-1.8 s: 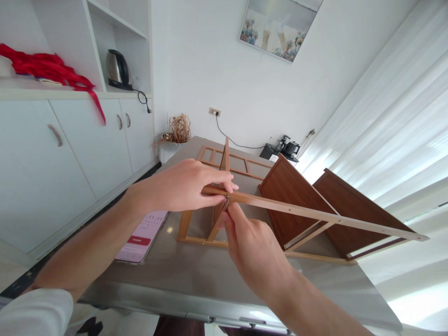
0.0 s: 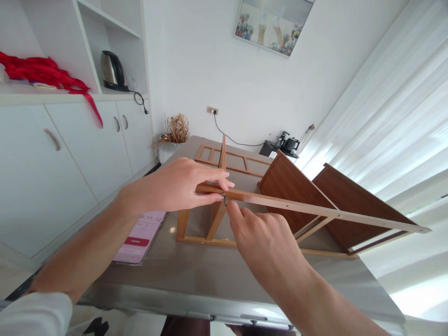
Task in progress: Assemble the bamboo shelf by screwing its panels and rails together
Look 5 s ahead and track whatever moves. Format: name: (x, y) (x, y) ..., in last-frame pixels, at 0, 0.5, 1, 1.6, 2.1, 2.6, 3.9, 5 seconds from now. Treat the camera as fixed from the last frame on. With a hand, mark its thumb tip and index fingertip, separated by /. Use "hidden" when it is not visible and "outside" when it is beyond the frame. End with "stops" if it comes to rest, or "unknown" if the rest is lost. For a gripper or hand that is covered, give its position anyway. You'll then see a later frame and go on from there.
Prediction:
right hand: (257, 226)/(239, 225) (256, 225)/(235, 219) (257, 226)/(238, 225) (256, 226)/(234, 217) (260, 219)/(238, 211) (221, 216)/(220, 222) (248, 222)/(234, 217) (219, 215)/(216, 223)

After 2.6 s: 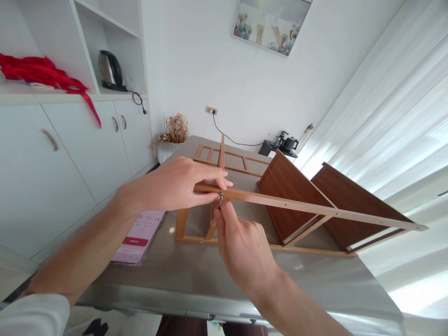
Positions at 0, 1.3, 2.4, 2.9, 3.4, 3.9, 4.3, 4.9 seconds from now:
right hand: (220, 215)/(219, 221) (247, 220)/(233, 215) (218, 214)/(214, 222) (228, 214)/(227, 222) (238, 215)/(233, 221) (248, 218)/(236, 220) (249, 217)/(237, 216) (256, 217)/(239, 215)

